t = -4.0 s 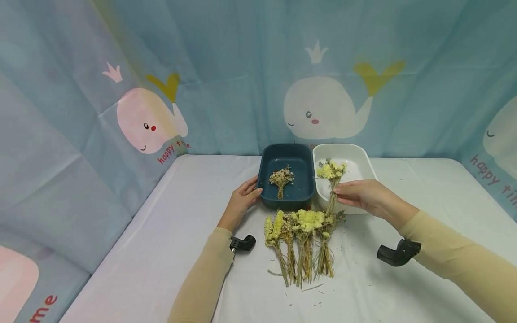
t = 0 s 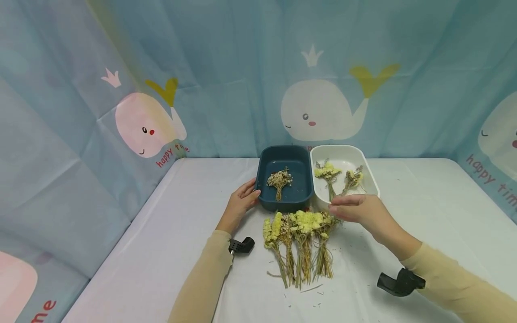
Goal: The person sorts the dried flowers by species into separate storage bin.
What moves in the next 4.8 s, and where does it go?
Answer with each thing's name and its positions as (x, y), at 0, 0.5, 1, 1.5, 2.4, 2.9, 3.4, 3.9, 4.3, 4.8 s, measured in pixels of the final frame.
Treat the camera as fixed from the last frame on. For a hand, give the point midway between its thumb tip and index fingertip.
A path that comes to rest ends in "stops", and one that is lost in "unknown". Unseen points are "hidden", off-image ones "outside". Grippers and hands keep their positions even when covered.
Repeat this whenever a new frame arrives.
right hand: (324, 207) (315, 229) (306, 246) (299, 252) (296, 251) (294, 251) (289, 252) (290, 251) (294, 254) (296, 246)

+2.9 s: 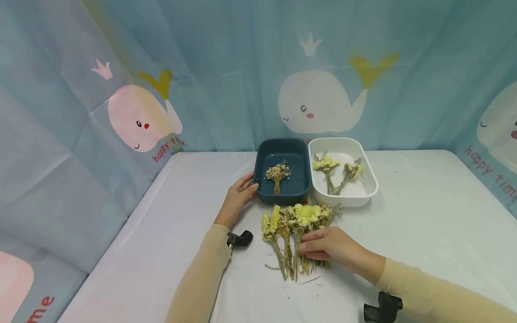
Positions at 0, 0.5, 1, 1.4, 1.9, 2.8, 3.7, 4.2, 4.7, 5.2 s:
yellow dried flower bunch: (300, 230) (300, 229) (300, 229) (303, 228) (304, 222) (308, 203) (320, 183) (326, 172) (329, 163) (331, 159)
right hand: (293, 245) (288, 246) (289, 245) (292, 248) (294, 240) (300, 216) (313, 196) (318, 184) (320, 172) (323, 165)

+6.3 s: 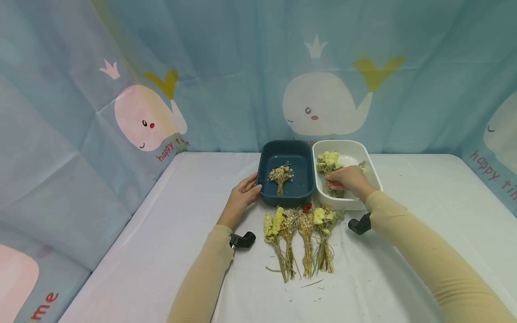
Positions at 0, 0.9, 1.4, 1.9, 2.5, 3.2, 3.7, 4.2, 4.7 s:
right hand: (320, 177) (324, 173) (307, 194) (289, 220) (274, 239) (268, 248) stops

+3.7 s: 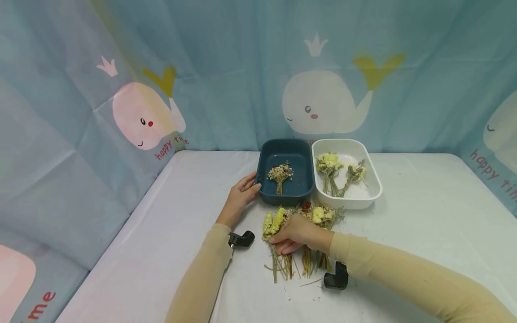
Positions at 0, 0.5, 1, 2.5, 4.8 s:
yellow dried flower bunch: (273, 235) (272, 235) (273, 237) (315, 199) (341, 171)
right hand: (263, 244) (263, 245) (266, 247) (309, 204) (333, 178)

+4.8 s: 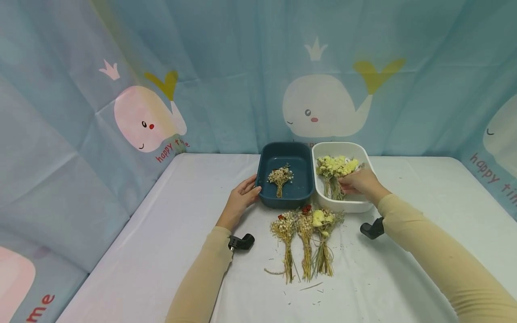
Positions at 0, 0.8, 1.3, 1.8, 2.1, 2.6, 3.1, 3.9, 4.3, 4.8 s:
right hand: (333, 181) (338, 179) (337, 189) (337, 210) (330, 217) (325, 230) (316, 235) (317, 233) stops

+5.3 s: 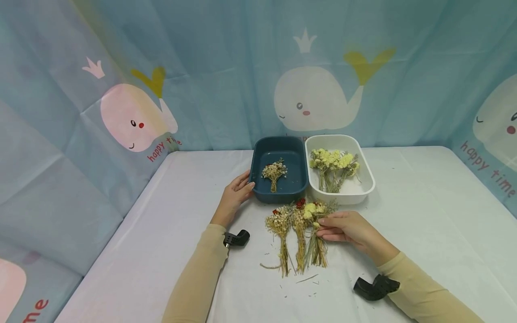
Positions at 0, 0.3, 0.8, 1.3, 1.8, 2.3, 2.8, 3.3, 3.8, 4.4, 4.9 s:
yellow dried flower bunch: (315, 222) (316, 221) (314, 221) (313, 221) (316, 219) (327, 193) (331, 153) (329, 159) (328, 163) stops
right hand: (312, 224) (312, 224) (309, 227) (307, 231) (312, 230) (322, 202) (325, 156) (321, 162) (320, 168) (328, 174) (332, 198)

